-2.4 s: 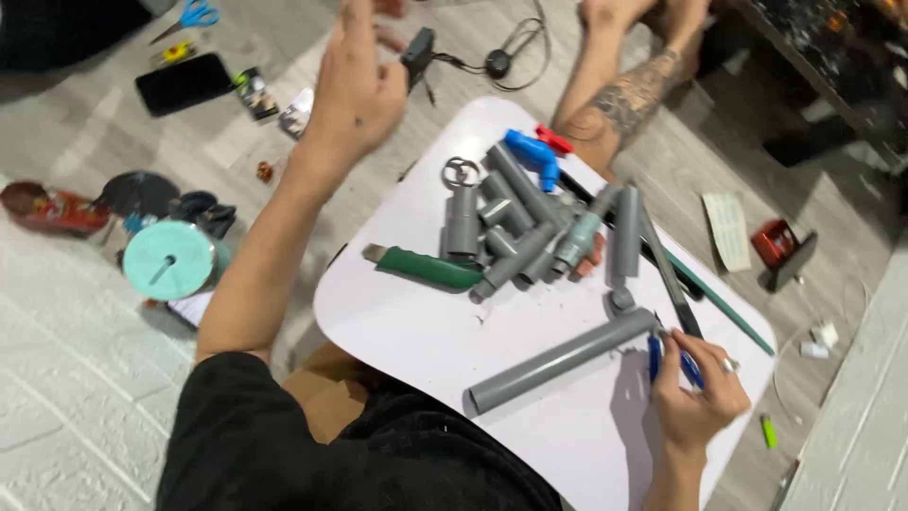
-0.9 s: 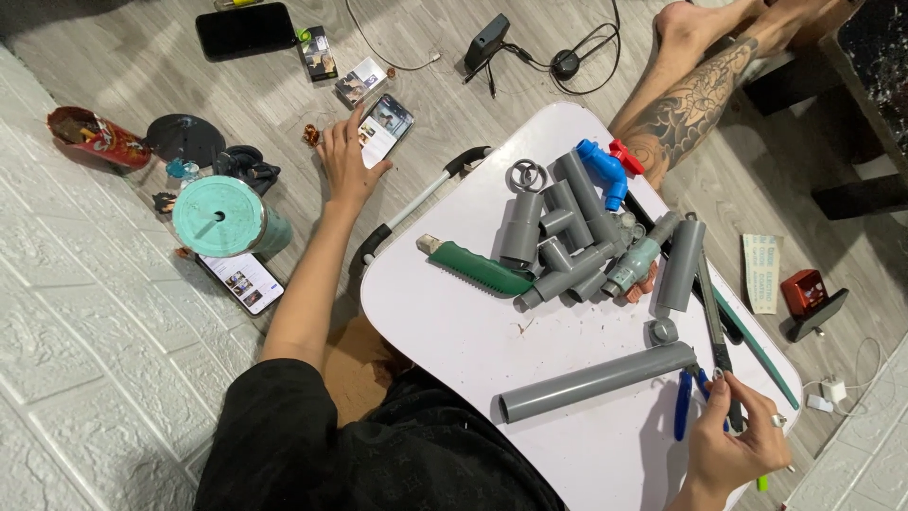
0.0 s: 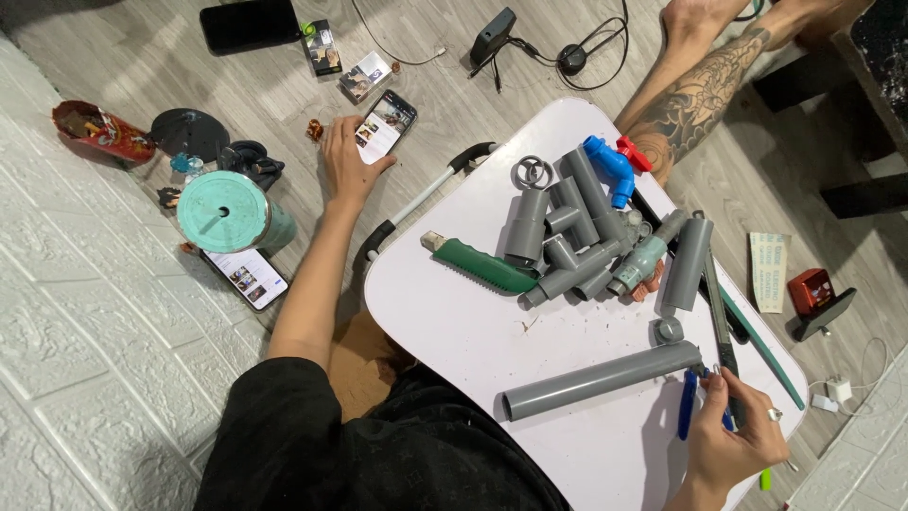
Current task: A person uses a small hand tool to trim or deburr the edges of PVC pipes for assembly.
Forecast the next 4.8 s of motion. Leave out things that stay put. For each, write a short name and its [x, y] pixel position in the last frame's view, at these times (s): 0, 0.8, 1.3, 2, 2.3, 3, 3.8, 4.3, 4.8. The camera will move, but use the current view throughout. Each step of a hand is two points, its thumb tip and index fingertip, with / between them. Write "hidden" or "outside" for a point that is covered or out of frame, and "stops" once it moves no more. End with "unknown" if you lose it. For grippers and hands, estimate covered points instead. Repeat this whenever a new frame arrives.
blue-handled flush cutters: [701, 395] [701, 395] [701, 395] [701, 395] [701, 395] [706, 398] [688, 396] [688, 394] [679, 398]
small curved gray PVC sliver: hidden hidden hidden hidden [725, 394] [698, 377] [703, 362] [709, 375] [709, 368]
left hand: [396, 161]/[364, 121] [387, 157]/[391, 120] [382, 160]/[386, 108] [697, 357]/[705, 362] [722, 405]/[752, 382] [684, 376]/[696, 372] [684, 360]/[707, 359] [695, 374]/[703, 366] [702, 359]/[711, 353]
right hand: [719, 378]/[726, 372] [722, 381]/[730, 374] [727, 387]/[737, 382] [723, 392]/[739, 393] [713, 395]/[725, 396] [720, 410]/[738, 412] [705, 394]/[726, 373] [706, 391]/[733, 372] [696, 391]/[720, 371]

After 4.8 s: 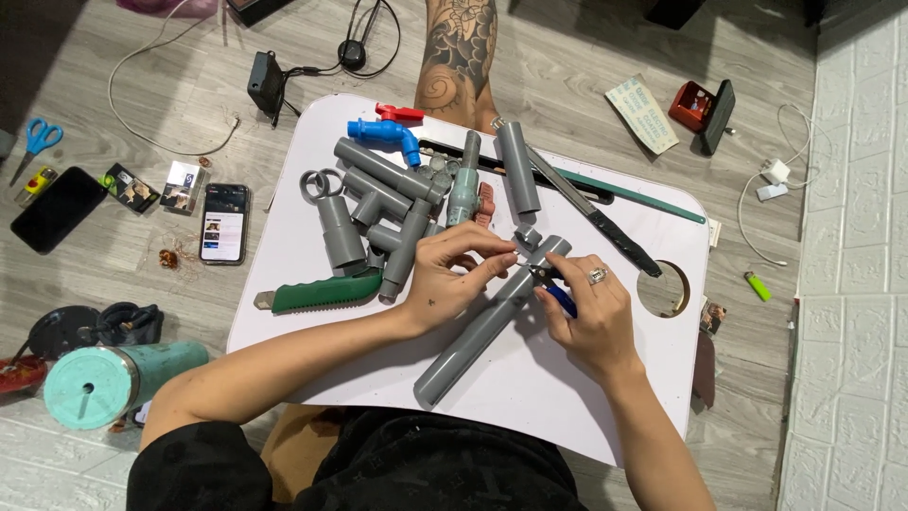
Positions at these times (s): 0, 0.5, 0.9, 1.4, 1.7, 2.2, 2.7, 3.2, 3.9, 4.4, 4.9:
left hand: [512, 254]/[515, 245] [514, 259]/[515, 252] [515, 264]/[513, 259] [519, 271]/[513, 267] [519, 269]/[513, 267] [521, 271]/[512, 271] [520, 271]/[513, 273] [518, 263]/[514, 258] [514, 261]/[515, 256] [517, 262]/[515, 254] [516, 255]/[514, 248]
right hand: [534, 282]/[546, 251] [536, 283]/[542, 260] [535, 284]/[540, 261] [541, 279]/[544, 258] [538, 280]/[542, 256] [541, 278]/[542, 262] [541, 279]/[544, 272] [539, 279]/[546, 260] [538, 282]/[531, 270] stops

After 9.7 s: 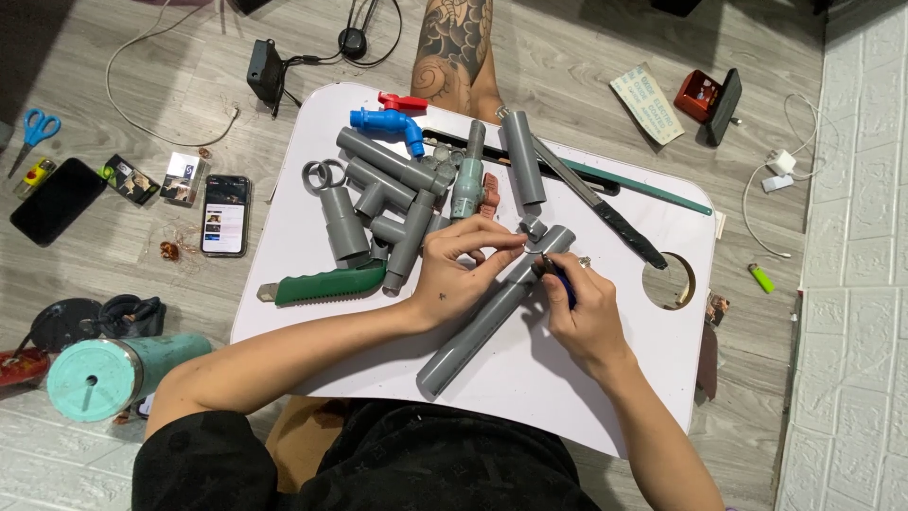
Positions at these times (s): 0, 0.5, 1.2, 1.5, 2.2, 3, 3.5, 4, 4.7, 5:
blue-handled flush cutters: [559, 278] [560, 279] [559, 277] [558, 277] [525, 319] [543, 305] [566, 264] [559, 275] [584, 260] [597, 249]
small curved gray PVC sliver: [532, 251] [534, 252] [529, 245] [531, 247] [586, 31] [535, 153] [501, 234] [494, 225] hidden hidden
left hand: [520, 245]/[526, 241] [520, 248]/[528, 241] [516, 241]/[524, 232] [518, 245]/[526, 235] [572, 29]/[578, 19] [577, 105]/[588, 89] [487, 235]/[491, 229] [479, 231]/[484, 223] [484, 294]/[491, 296] [232, 85]/[319, 42]
right hand: [546, 267]/[536, 262] [545, 269]/[535, 265] [543, 267]/[544, 264] [542, 271]/[541, 264] [495, 304]/[504, 291] [505, 294]/[502, 279] [554, 255]/[545, 222] [542, 271]/[541, 233] [567, 254]/[566, 226] [579, 249]/[582, 222]

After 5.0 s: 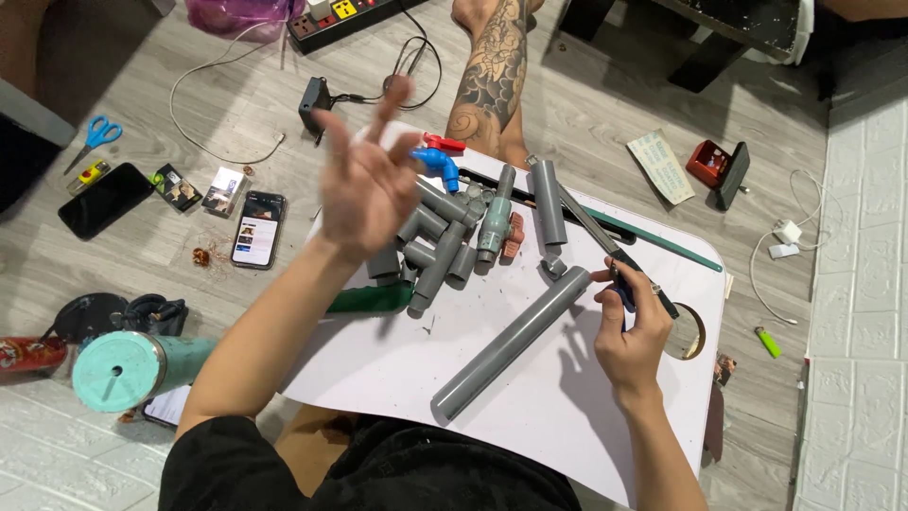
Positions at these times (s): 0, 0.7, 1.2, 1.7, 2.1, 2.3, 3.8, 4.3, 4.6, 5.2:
blue-handled flush cutters: [621, 287] [599, 304] [620, 285] [581, 302] [572, 302] [569, 301] [587, 318] [602, 290] [596, 295] [603, 298]
short gray PVC ring: [553, 265] [553, 265] [553, 265] [553, 265] [553, 265] [553, 265] [546, 271] [557, 273] [531, 285] [533, 294]
long gray PVC pipe: [511, 343] [511, 343] [511, 343] [511, 343] [508, 352] [505, 351] [527, 356] stops
left hand: [316, 110]/[398, 82] [515, 312]/[525, 312] [531, 339]/[525, 327] [547, 335]/[525, 327] [546, 316]/[525, 319] [542, 308]/[526, 309] [528, 294]/[542, 281] [523, 301]/[570, 278] [536, 297]/[548, 285] [528, 286]/[557, 281]
right hand: [604, 286]/[609, 261] [576, 292]/[583, 269] [606, 281]/[622, 258] [562, 296]/[576, 276] [547, 302]/[563, 276] [543, 303]/[559, 273] [562, 312]/[569, 285] [589, 284]/[597, 261] [579, 291]/[587, 269] [592, 288]/[600, 265]

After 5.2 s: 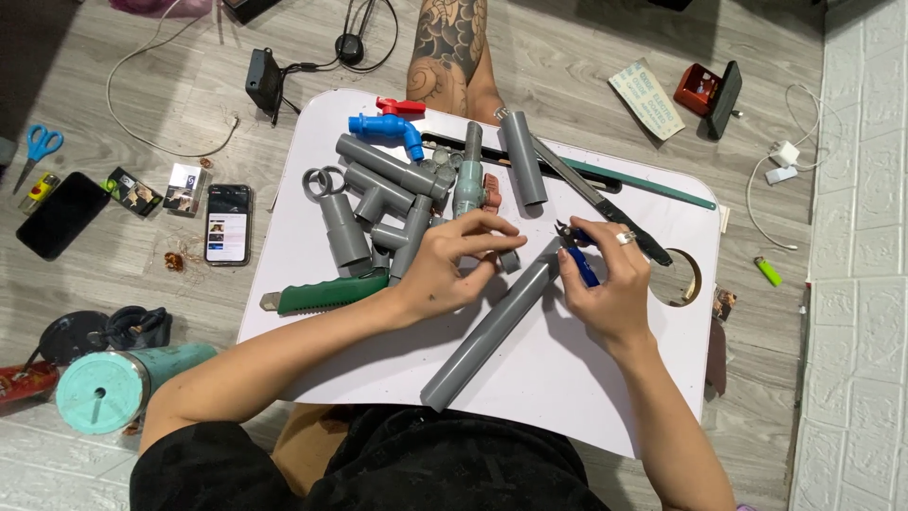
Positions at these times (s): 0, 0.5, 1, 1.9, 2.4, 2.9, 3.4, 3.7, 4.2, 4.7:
blue-handled flush cutters: [577, 255] [564, 267] [549, 273] [547, 275] stops
left hand: [496, 254]/[524, 245] [508, 260]/[508, 221] [508, 267]/[507, 251] [511, 270]/[505, 250] [511, 277]/[502, 260] [512, 278]/[505, 259] [513, 278]/[501, 261] stops
right hand: [564, 247]/[571, 221] [544, 259]/[552, 231] [530, 267]/[537, 238] [529, 270]/[536, 254] [529, 277]/[542, 265] [531, 277]/[538, 252] [529, 277]/[540, 251] [529, 275]/[538, 252] [528, 276]/[542, 263] [523, 273]/[539, 255]

